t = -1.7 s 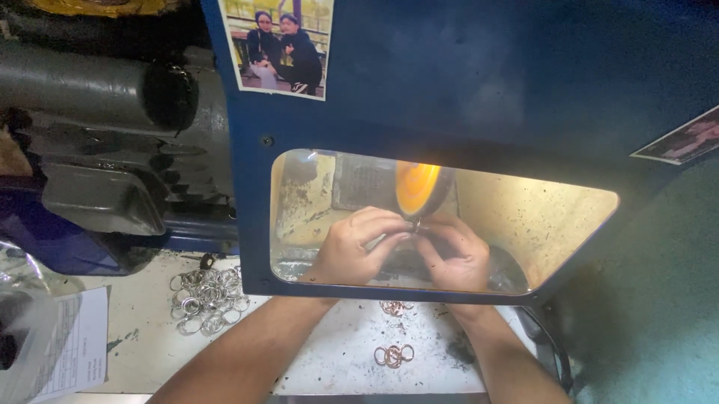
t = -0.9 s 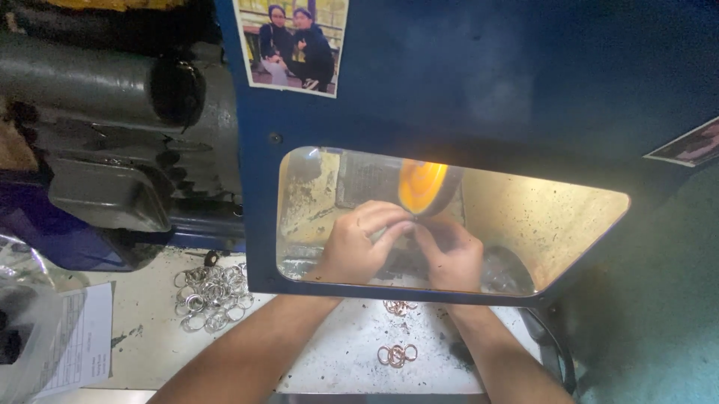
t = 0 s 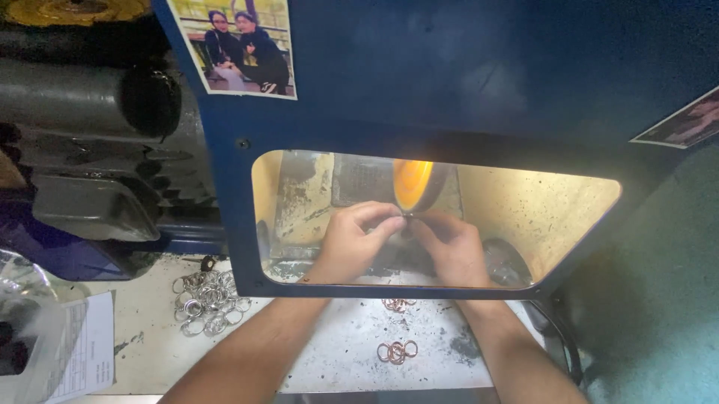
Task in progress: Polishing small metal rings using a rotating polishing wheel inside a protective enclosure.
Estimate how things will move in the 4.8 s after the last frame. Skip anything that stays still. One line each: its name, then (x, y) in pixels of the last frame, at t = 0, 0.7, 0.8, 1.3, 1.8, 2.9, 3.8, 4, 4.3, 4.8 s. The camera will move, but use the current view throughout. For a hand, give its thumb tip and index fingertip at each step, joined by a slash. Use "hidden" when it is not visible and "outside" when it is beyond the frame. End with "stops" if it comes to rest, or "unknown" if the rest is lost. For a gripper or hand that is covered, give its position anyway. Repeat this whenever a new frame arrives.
small metal ring: (408, 218) (402, 218) (404, 217) (399, 212) (403, 226) (413, 221) (411, 219) (408, 222) (409, 222) (407, 236)
left hand: (402, 219)/(403, 212) (400, 216)/(404, 211) (400, 215)/(405, 212) (396, 211)/(401, 208) (399, 225)/(401, 219) (405, 230)/(412, 223) (403, 225)/(410, 219) (404, 227)/(411, 221) (404, 227)/(409, 224) (403, 233)/(404, 217)
right hand: (405, 221)/(406, 216) (399, 217)/(398, 212) (400, 214)/(399, 212) (397, 212)/(399, 210) (401, 231)/(407, 226) (410, 231)/(417, 222) (410, 221)/(414, 218) (415, 221)/(415, 220) (412, 224)/(414, 220) (405, 236)/(405, 229)

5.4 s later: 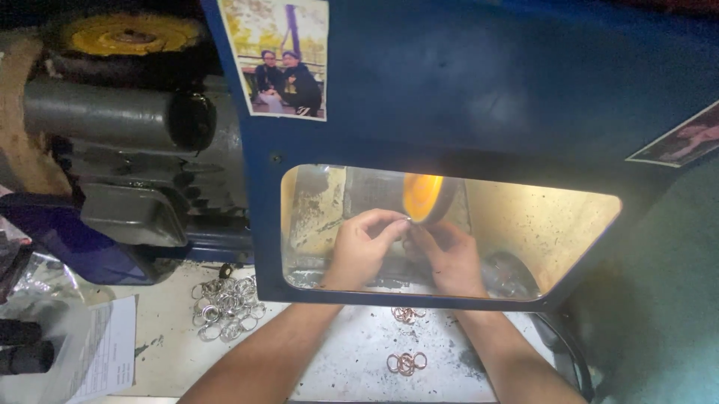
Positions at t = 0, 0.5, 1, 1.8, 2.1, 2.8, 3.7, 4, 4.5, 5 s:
small metal ring: (409, 223) (410, 291) (416, 291) stops
small rose-gold ring: (419, 360) (419, 360) (419, 360) (406, 292) (424, 255) stops
left hand: (408, 222)/(407, 217) (408, 244)/(411, 245) (408, 246)/(410, 248) (407, 240)/(412, 243) (416, 259)/(419, 250) stops
right hand: (406, 226)/(406, 226) (411, 298)/(405, 294) (426, 373)/(418, 353) (401, 306)/(409, 293) (426, 258)/(438, 252) (430, 257)/(430, 246) stops

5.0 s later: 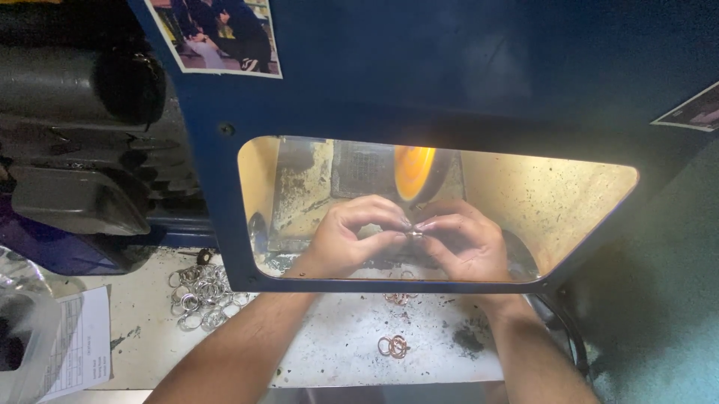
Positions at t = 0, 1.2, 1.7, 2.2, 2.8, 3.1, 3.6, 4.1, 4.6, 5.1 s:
small rose-gold ring: (416, 235) (411, 231) (410, 228) (411, 216) (405, 208) (407, 212) (405, 205) (403, 204) (412, 217) (404, 203)
left hand: (405, 237)/(412, 226) (405, 233)/(407, 218) (402, 230)/(406, 222) (406, 216)/(407, 208) (402, 205)/(399, 199) (404, 214)/(405, 207) (399, 204)/(405, 202) (398, 200)/(402, 195) (403, 217)/(410, 210) (398, 202)/(403, 201)
right hand: (419, 236)/(419, 228) (418, 233)/(418, 225) (416, 228)/(416, 217) (415, 220)/(416, 209) (400, 206)/(400, 203) (405, 215)/(406, 209) (395, 206)/(397, 206) (395, 206)/(397, 205) (409, 216)/(409, 213) (391, 204)/(392, 204)

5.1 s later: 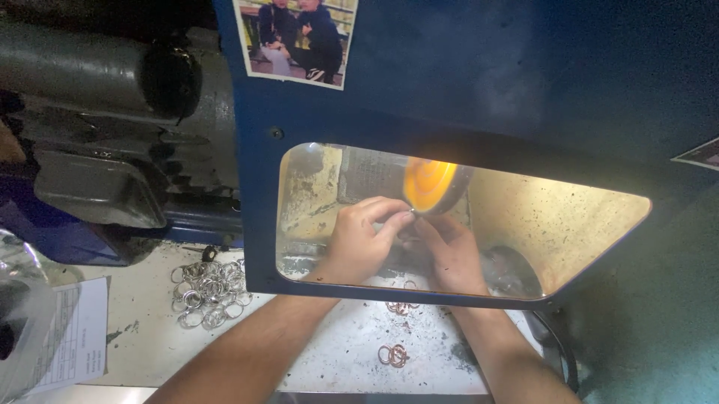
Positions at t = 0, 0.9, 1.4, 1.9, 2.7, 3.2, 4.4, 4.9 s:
small rose-gold ring: (413, 213) (411, 213) (419, 231) (412, 214) (426, 239) (420, 232) (420, 222) (421, 222)
left hand: (409, 212)/(413, 211) (406, 212)/(410, 210) (411, 226)/(419, 224) (415, 213)/(413, 205) (420, 237)/(425, 235) (416, 226)/(421, 225) (416, 227)/(421, 222) (415, 225)/(417, 220)
right hand: (401, 213)/(399, 213) (404, 213)/(405, 208) (422, 237)/(427, 234) (409, 219)/(411, 217) (429, 242)/(432, 236) (419, 241)/(424, 232) (416, 224)/(421, 219) (420, 226)/(427, 222)

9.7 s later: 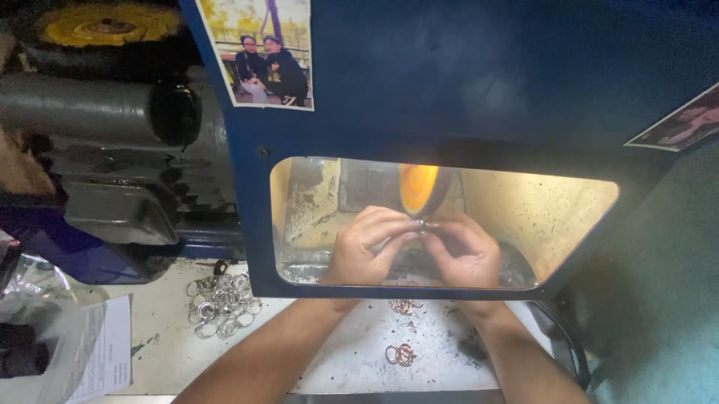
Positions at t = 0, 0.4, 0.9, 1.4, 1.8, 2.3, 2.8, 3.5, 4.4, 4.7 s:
small rose-gold ring: (421, 226) (416, 221) (419, 223) (416, 234) (408, 214) (416, 284) hidden hidden hidden hidden
small rose-gold ring: hidden hidden hidden hidden hidden (406, 347) (407, 349) (421, 295) (417, 239) (421, 246)
left hand: (416, 231)/(420, 227) (411, 226)/(414, 221) (414, 228)/(417, 225) (413, 235)/(414, 226) (405, 219)/(405, 213) (405, 231)/(406, 229) (404, 229)/(405, 231) (402, 241)/(402, 234) (410, 241)/(412, 235) (416, 255)/(416, 243)
right hand: (422, 232)/(424, 226) (418, 226)/(423, 220) (418, 225)/(422, 220) (417, 238)/(417, 229) (411, 221)/(411, 215) (413, 285)/(412, 284) (417, 367)/(406, 352) (422, 305)/(424, 289) (416, 247)/(416, 227) (423, 249)/(423, 238)

